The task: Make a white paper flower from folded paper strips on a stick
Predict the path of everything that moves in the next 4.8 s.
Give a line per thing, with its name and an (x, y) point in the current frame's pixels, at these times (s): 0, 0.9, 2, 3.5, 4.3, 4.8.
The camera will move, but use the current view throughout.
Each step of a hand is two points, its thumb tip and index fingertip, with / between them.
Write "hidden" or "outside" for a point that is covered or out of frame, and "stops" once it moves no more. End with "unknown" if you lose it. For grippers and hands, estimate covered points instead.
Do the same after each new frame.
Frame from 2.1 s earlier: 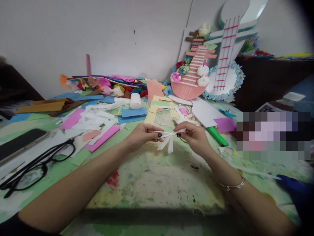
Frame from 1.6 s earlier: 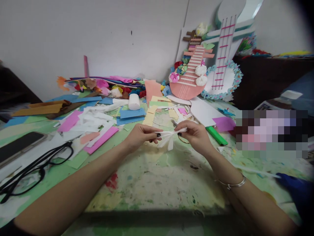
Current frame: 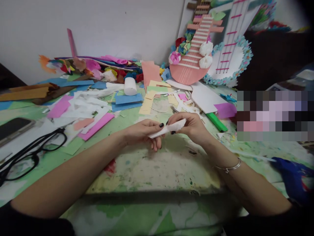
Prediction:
white folded paper flower: (167, 129) (164, 121) (163, 122) (156, 138) (157, 138) (158, 135)
thin wooden stick: hidden hidden hidden hidden (178, 117) (216, 103)
left hand: (165, 126)/(164, 137) (162, 124)/(158, 134) (162, 129)/(160, 132) (158, 129)/(158, 125) (158, 128)/(157, 124) (157, 125)/(155, 121)
right hand: (171, 132)/(171, 127) (175, 121)/(172, 120) (167, 129)/(166, 128) (180, 116)/(177, 116) (186, 120)/(178, 115) (220, 102)/(222, 95)

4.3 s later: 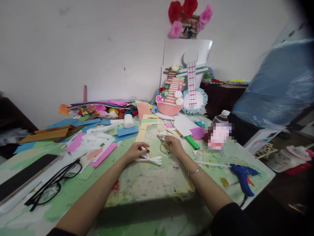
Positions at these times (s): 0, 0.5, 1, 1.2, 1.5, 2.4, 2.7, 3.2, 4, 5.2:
white folded paper flower: (149, 159) (150, 156) (150, 155) (151, 157) (152, 157) (153, 151) (151, 158) stops
thin wooden stick: (164, 141) (182, 131) (179, 131) (180, 132) (172, 138) (159, 153) (157, 158) (163, 150) (157, 139) (156, 138)
left hand: (150, 151)/(149, 148) (149, 148)/(148, 146) (150, 148)/(149, 145) (151, 150)/(150, 145) (152, 152)/(152, 146) (151, 153)/(152, 154) (149, 153)/(152, 155) (149, 157)/(151, 156) (148, 156)/(150, 155) (153, 150)/(155, 151)
right hand: (169, 143)/(164, 140) (184, 130)/(185, 126) (177, 132)/(176, 133) (176, 132)/(176, 135) (171, 138)/(168, 141) (157, 155)/(158, 155) (158, 159)/(151, 157) (162, 152)/(155, 152) (153, 146)/(155, 145) (150, 143)/(152, 143)

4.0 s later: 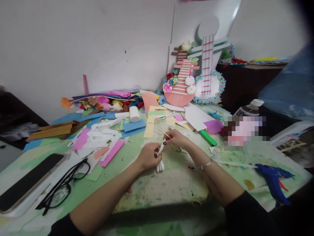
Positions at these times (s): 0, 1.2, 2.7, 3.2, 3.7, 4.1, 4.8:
thin wooden stick: (168, 136) (169, 136) (168, 138) (164, 145) (162, 144) stops
left hand: (160, 156)/(161, 154) (167, 151)/(168, 151) (160, 147)/(156, 146) (160, 149)/(156, 144) (160, 147)/(157, 145) stops
right hand: (165, 144)/(166, 142) (163, 142)/(164, 141) (165, 141)/(164, 145) (164, 145)/(160, 145) (164, 144)/(159, 144) (164, 144)/(157, 144) (164, 144)/(156, 145)

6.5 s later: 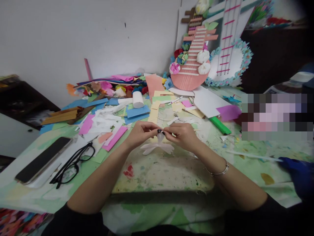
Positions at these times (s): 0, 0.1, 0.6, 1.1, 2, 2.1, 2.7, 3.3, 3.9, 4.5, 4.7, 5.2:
thin wooden stick: (169, 131) (171, 131) (173, 131) (177, 131) (171, 130) (170, 131) (169, 131) (167, 131) (167, 131) (166, 131) stops

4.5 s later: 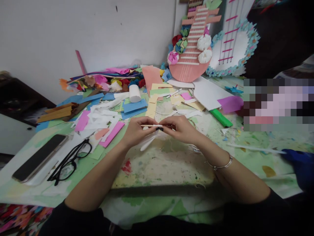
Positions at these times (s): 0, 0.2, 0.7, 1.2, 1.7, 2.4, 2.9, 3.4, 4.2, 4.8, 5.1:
right hand: (163, 127)/(159, 129) (163, 127)/(160, 132) (162, 126)/(159, 129) (163, 126)/(158, 128) (164, 127)/(158, 130) (165, 130)/(166, 132) (164, 128)/(160, 130) (165, 126)/(162, 128) (165, 124)/(163, 127) (164, 124)/(160, 125) (164, 125)/(160, 125)

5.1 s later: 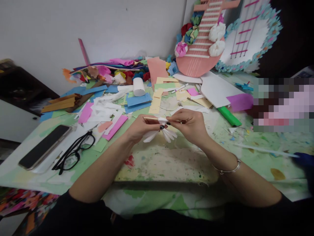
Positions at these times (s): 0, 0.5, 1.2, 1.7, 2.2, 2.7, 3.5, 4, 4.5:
right hand: (170, 120)/(166, 121) (169, 121)/(168, 124) (169, 120)/(170, 127) (171, 120)/(169, 125) (172, 120)/(170, 127) (170, 122)/(169, 124) (167, 121)/(172, 129) stops

